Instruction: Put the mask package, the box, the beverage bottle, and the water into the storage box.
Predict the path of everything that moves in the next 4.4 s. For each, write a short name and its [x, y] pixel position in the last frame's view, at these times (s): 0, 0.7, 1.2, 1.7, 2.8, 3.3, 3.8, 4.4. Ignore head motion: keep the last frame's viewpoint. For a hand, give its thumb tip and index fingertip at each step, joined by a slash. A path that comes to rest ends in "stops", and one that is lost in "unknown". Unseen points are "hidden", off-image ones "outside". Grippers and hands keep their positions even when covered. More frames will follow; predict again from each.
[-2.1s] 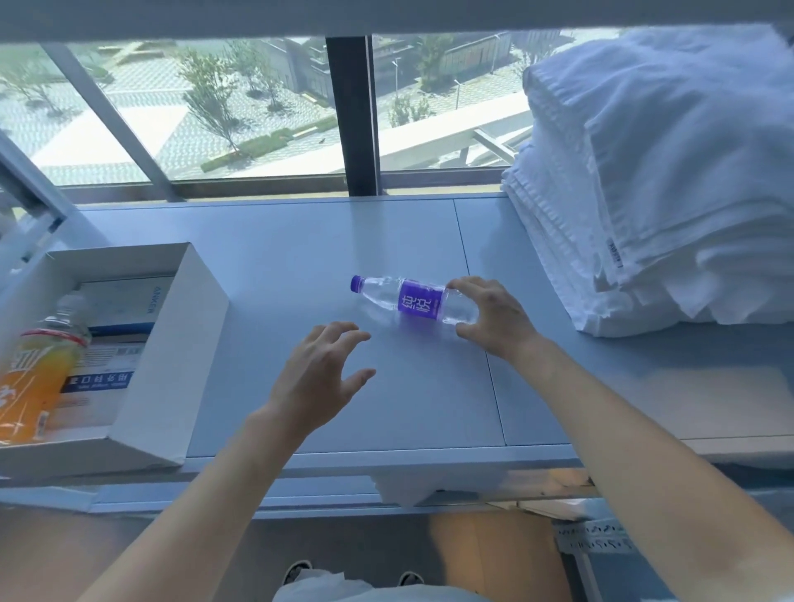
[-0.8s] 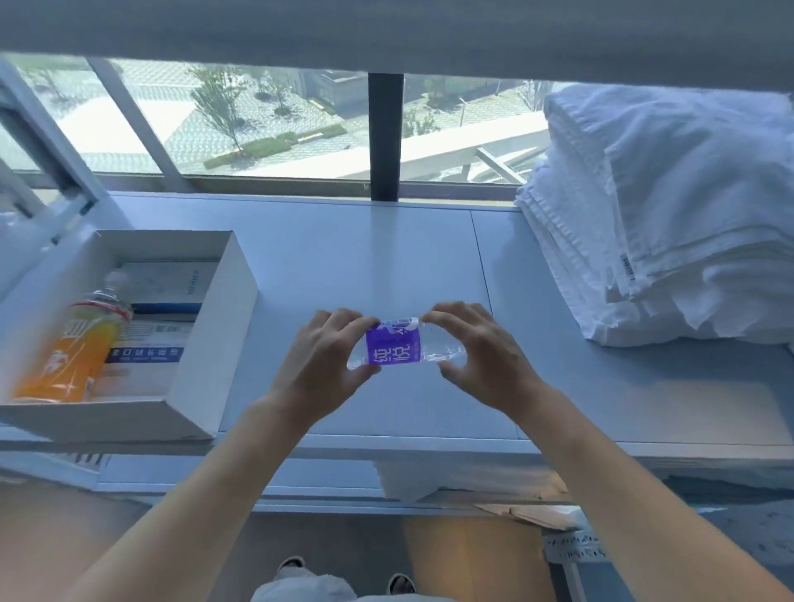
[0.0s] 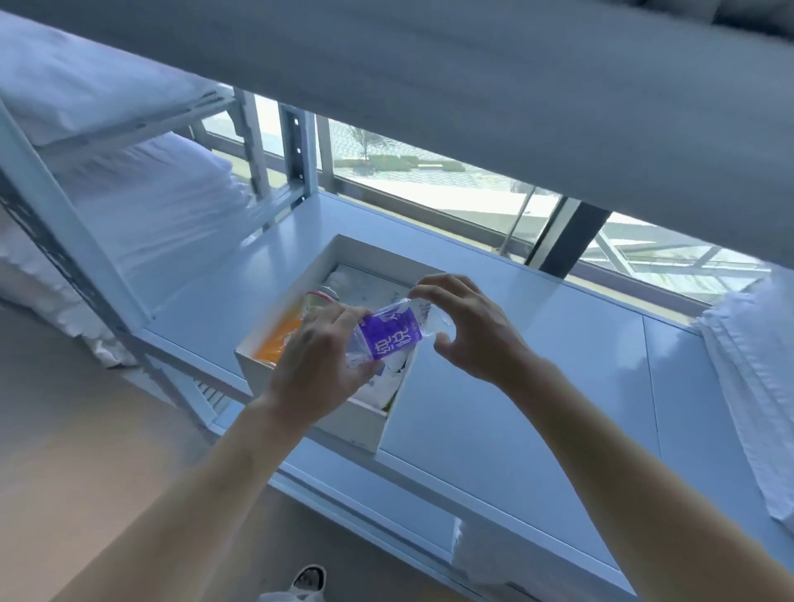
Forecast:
clear water bottle with purple label: [390, 331] [340, 315] [344, 321] [353, 312] [487, 338] [560, 365] [557, 370] [523, 368]
white open cardboard storage box: [347, 341] [347, 341] [347, 341] [344, 337] [470, 336] [536, 364] [538, 378] [510, 381]
left hand: [379, 364]/[366, 315] [340, 346]/[337, 324] [338, 343]/[338, 345] [375, 351]/[374, 344] [513, 402]/[508, 402] [573, 439]/[567, 438] [556, 441]/[544, 436] [476, 407]/[471, 401]
right hand: [426, 332]/[414, 293] [369, 308]/[344, 290] [365, 316]/[341, 284] [444, 297]/[419, 297] [573, 369]/[565, 371] [648, 424]/[635, 423] [642, 443]/[632, 441] [566, 450]/[558, 451]

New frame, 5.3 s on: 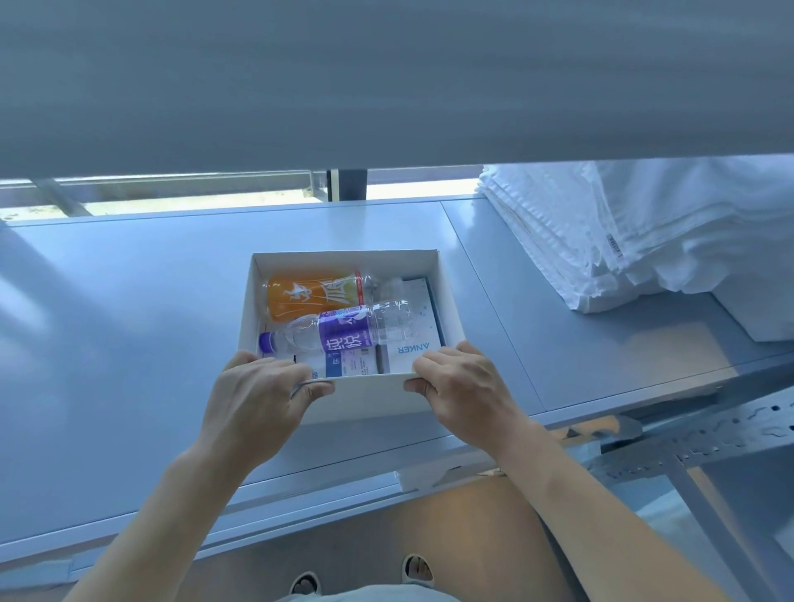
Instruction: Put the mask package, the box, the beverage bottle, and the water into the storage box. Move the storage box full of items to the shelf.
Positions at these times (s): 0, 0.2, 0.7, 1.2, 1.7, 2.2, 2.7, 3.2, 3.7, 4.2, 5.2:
clear water bottle with purple label: [345, 329] [351, 339] [370, 376] [381, 376] [386, 382] [372, 412] [355, 427] [365, 428] [374, 419] [373, 417] [368, 396]
white open cardboard storage box: [351, 333] [356, 344] [371, 353] [380, 357] [385, 359] [373, 385] [367, 395] [375, 396] [378, 391] [379, 390] [371, 371]
left hand: [331, 378]/[296, 396] [342, 396]/[305, 419] [357, 413]/[328, 433] [326, 424]/[333, 422] [317, 423]/[335, 406] [301, 434]/[325, 424] [295, 436]/[313, 433] [275, 453]/[266, 448] [259, 447]/[264, 453] [268, 450]/[271, 458] [332, 454]/[318, 435]
right hand: [410, 375]/[434, 385] [424, 383]/[449, 394] [435, 395]/[461, 405] [453, 383]/[453, 394] [453, 379]/[453, 390] [465, 402]/[450, 409] [489, 416]/[491, 411] [493, 405]/[498, 392] [512, 395]/[502, 399] [504, 402]/[491, 392] [436, 432]/[445, 408]

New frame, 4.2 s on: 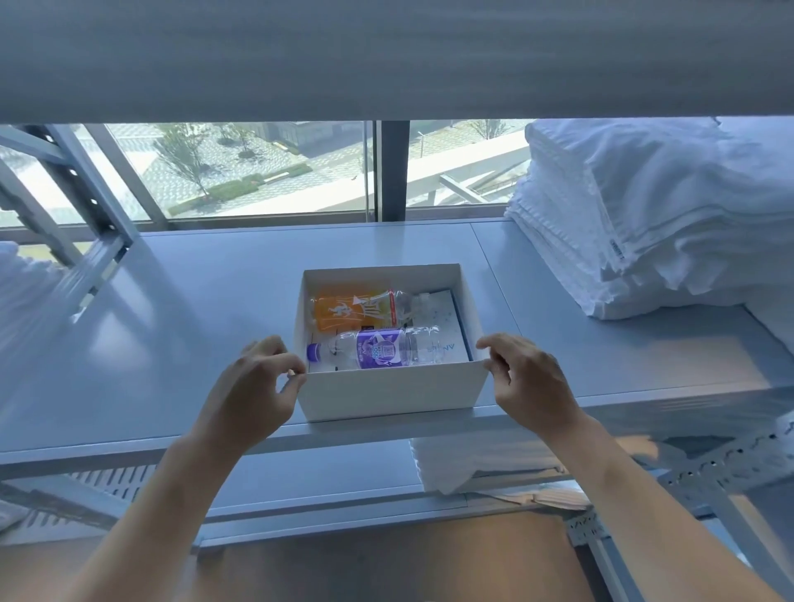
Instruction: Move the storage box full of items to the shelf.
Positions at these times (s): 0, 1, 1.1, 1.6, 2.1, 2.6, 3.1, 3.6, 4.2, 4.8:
clear water bottle with purple label: [378, 349] [379, 348] [380, 348] [379, 348] [370, 346] [308, 340] [148, 408] outside hidden hidden
white open cardboard storage box: [388, 341] [387, 335] [388, 335] [388, 335] [379, 339] [318, 346] [162, 411] outside hidden hidden
left hand: [301, 377]/[303, 380] [352, 400]/[341, 377] [352, 401]/[341, 379] [353, 404]/[345, 377] [345, 410]/[332, 383] [298, 429]/[275, 399] [156, 518]/[98, 505] outside unknown
right hand: [496, 365]/[483, 354] [440, 394]/[447, 370] [439, 392]/[445, 369] [436, 395]/[443, 371] [429, 396]/[434, 370] [386, 387]/[386, 362] [273, 423]/[259, 400] outside unknown

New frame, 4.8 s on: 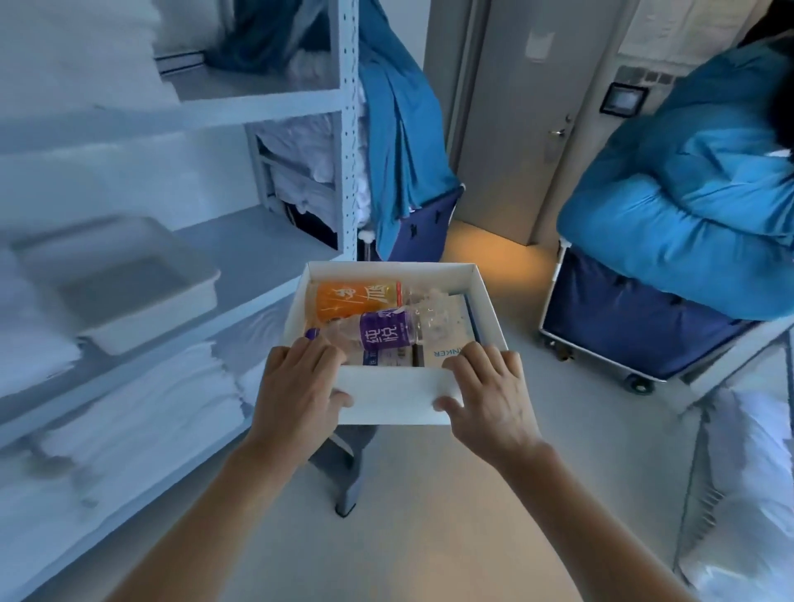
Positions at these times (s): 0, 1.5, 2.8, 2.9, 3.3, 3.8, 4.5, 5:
clear water bottle with purple label: [385, 329] [5, 312] [104, 240] [103, 240] [85, 239] [99, 250] [116, 270] [122, 276]
white open cardboard storage box: [393, 340] [23, 319] [116, 246] [114, 247] [98, 245] [110, 257] [124, 272] [127, 272]
left hand: [355, 405]/[339, 367] [16, 400]/outside [110, 291]/[80, 258] [108, 290]/[78, 258] [92, 289]/[59, 257] [106, 295]/[80, 265] [124, 308]/[101, 284] [119, 299]/[114, 302]
right hand: [438, 400]/[450, 370] [121, 349]/[101, 316] [170, 271]/[161, 243] [167, 270]/[159, 244] [150, 268]/[139, 241] [158, 275]/[149, 251] [169, 293]/[161, 271] [180, 277]/[170, 283]

